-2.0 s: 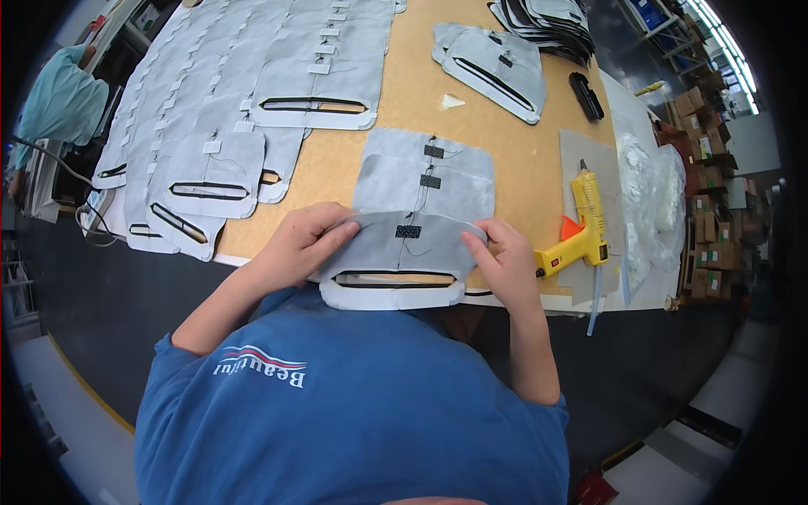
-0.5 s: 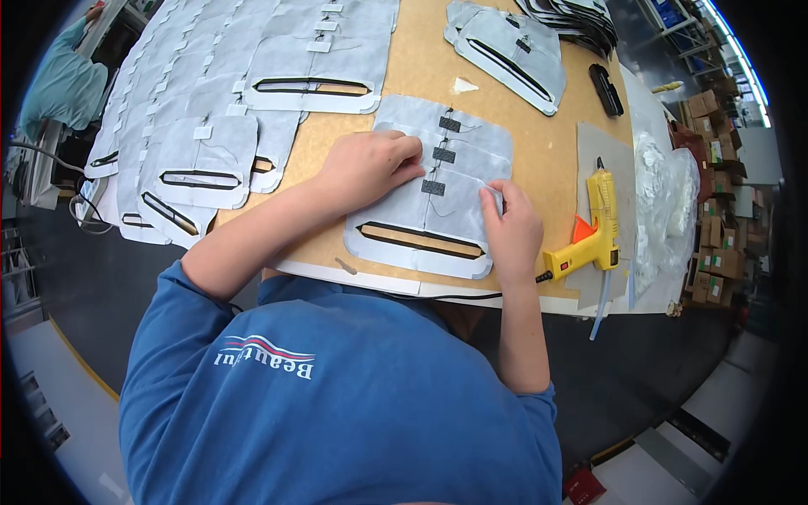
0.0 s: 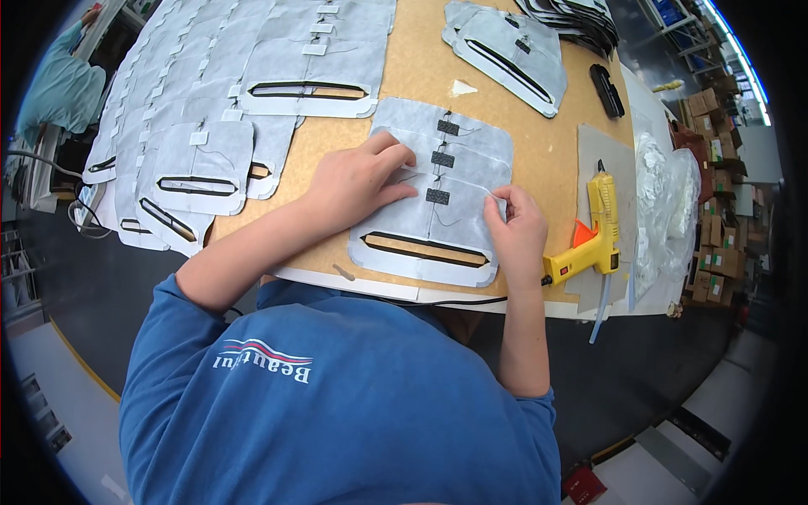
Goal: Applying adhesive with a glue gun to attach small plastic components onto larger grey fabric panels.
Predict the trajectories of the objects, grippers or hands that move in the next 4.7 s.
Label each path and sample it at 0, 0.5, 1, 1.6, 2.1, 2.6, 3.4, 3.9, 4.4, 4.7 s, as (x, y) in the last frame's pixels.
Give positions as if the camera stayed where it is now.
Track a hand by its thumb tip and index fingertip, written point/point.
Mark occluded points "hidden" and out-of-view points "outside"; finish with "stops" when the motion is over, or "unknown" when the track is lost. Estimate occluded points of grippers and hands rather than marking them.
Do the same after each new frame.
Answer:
yellow hot glue gun: (600, 237) (600, 237) (598, 238) (608, 248) (708, 327) (651, 292) (633, 277) stops
left hand: (412, 190)/(407, 169) (387, 208)/(406, 192) (434, 226)/(465, 218) (466, 270)/(486, 266) (385, 230)/(399, 223) (466, 198)/(473, 188) (530, 233)/(547, 196) (551, 202)/(558, 160) (524, 269)/(532, 244) (544, 211)/(554, 203)
right hand: (491, 202)/(497, 199) (489, 207)/(489, 199) (565, 248)/(578, 278) (578, 261)/(583, 256) (683, 340)/(697, 295) (625, 311)/(637, 277) (619, 280)/(626, 257) stops

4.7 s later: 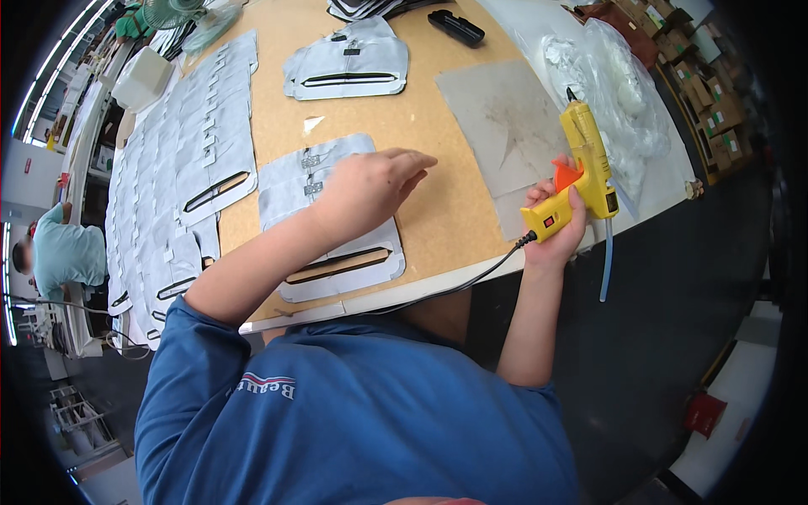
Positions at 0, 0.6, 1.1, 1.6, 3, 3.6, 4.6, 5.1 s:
yellow hot glue gun: (588, 181) (588, 181) (587, 182) (589, 183) (593, 165) (583, 178) (582, 173) (575, 170)
left hand: (418, 177)/(426, 165) (292, 67)/(294, 57) (370, 143)/(374, 129) (411, 142)/(408, 135) (204, 388)/(205, 389) (204, 384)/(204, 385) (144, 269)/(147, 263) (168, 357)/(166, 352)
right hand: (574, 189)/(570, 161) (575, 189)/(571, 159) (573, 188)/(571, 159) (574, 188)/(572, 159) (588, 171)/(579, 140) (581, 183)/(560, 160) (559, 178)/(559, 154) (556, 180)/(556, 153)

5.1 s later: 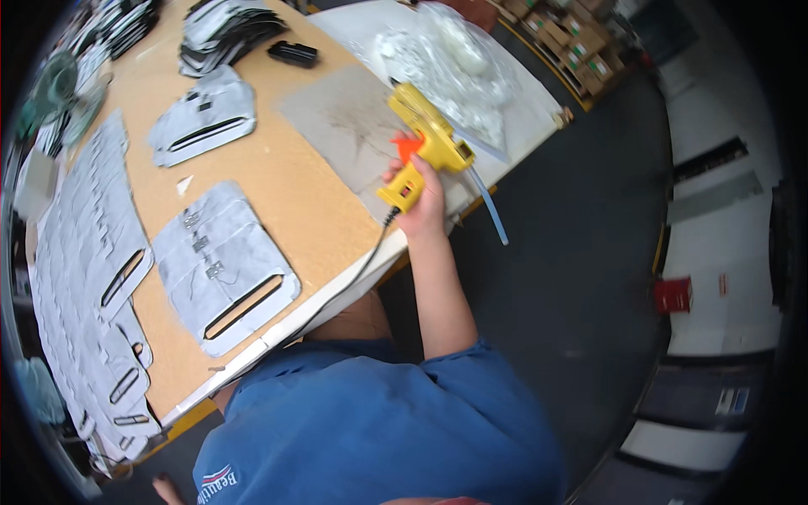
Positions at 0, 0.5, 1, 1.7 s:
yellow hot glue gun: (432, 141) (433, 140) (456, 145) (353, 205)
left hand: (149, 463)/(145, 458) (179, 477)/(174, 473) (110, 474)/(103, 467) (203, 327)/(198, 311)
right hand: (415, 156)/(410, 133) (420, 155)/(415, 134) (431, 166)/(435, 137) (353, 262)/(343, 215)

